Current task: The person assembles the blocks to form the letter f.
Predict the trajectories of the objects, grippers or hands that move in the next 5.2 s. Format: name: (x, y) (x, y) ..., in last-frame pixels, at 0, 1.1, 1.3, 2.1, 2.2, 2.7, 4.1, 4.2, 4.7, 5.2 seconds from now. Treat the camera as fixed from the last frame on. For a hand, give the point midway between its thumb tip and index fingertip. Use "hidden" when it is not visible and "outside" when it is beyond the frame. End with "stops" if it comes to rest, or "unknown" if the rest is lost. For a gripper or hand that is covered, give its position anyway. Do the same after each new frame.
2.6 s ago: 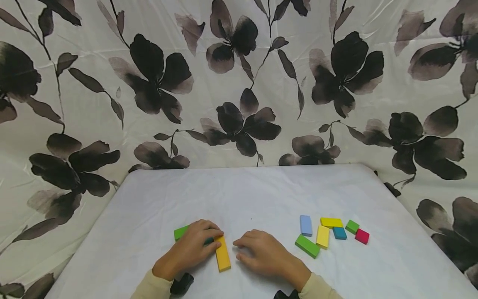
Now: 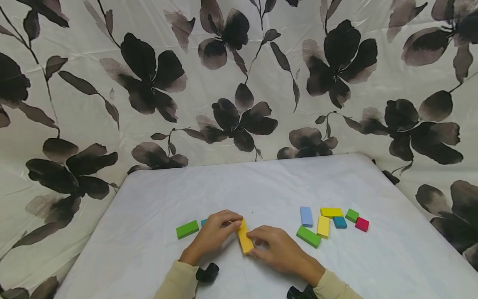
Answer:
long orange-yellow block: (244, 236) (252, 231) (253, 231) (258, 228) (258, 228) (259, 228) (262, 233) (262, 234) (262, 237) (262, 238)
left hand: (236, 218) (240, 217) (242, 218) (247, 215) (247, 215) (248, 215) (251, 220) (251, 221) (252, 224) (253, 227)
right hand: (241, 241) (249, 237) (250, 237) (254, 233) (254, 233) (255, 232) (257, 237) (257, 238) stops

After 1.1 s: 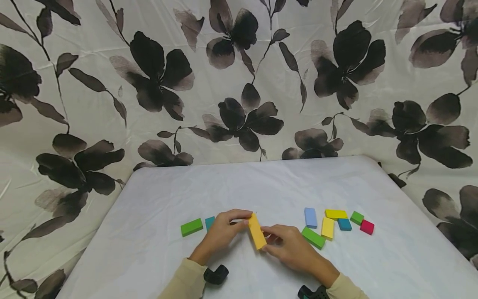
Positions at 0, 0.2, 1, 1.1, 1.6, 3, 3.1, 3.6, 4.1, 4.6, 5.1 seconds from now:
long orange-yellow block: (256, 231) (257, 231) (262, 228) (262, 228) (263, 228) (266, 233) (266, 234) (266, 237) stops
left hand: (244, 216) (246, 217) (251, 214) (251, 214) (253, 214) (255, 220) (256, 220) (257, 224) (257, 226) stops

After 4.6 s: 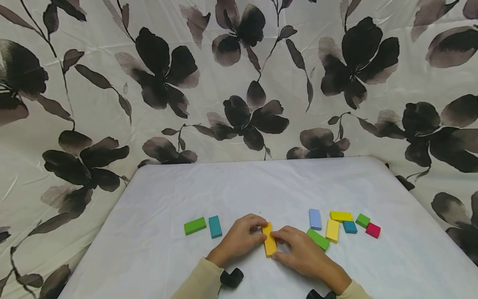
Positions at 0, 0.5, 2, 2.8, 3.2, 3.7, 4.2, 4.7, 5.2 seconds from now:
left hand: (261, 228) (261, 230) (263, 245) stops
right hand: (263, 243) (264, 243) (290, 226) (306, 228) (305, 232) (303, 233) (302, 234) stops

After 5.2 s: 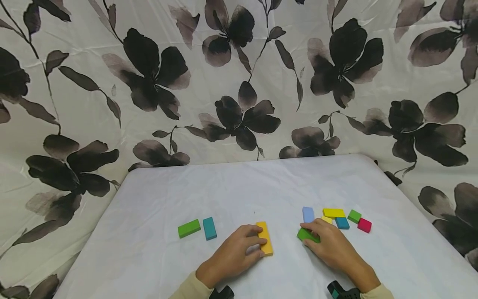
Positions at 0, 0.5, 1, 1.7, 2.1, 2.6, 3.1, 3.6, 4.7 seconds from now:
green rectangular block: (308, 237) (304, 235) (300, 233) (295, 223) (286, 217) (278, 211) (273, 205) (269, 203) (265, 203)
right hand: (293, 233) (292, 226) (289, 223) (286, 212) (278, 207) (270, 201) (267, 195) (264, 197) (260, 200)

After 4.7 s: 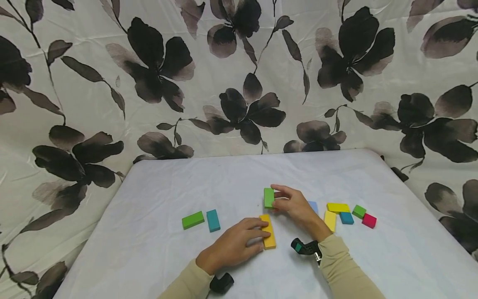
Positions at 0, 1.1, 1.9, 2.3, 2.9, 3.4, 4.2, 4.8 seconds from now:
green rectangular block: (269, 198) (262, 204) stops
right hand: (264, 194) (256, 198) stops

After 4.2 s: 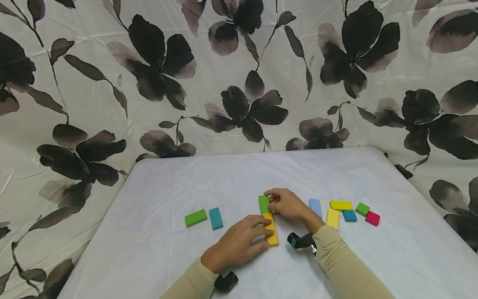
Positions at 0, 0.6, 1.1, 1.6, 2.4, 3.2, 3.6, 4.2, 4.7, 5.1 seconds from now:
pale yellow block: (332, 218) (332, 218) (332, 218) (332, 218) (332, 218) (332, 218) (331, 221) (330, 223) (327, 223) (322, 223)
right hand: (259, 200) (260, 200) (262, 198) (286, 200) (325, 200) (325, 212) (322, 215) (318, 217) (313, 219) (309, 216)

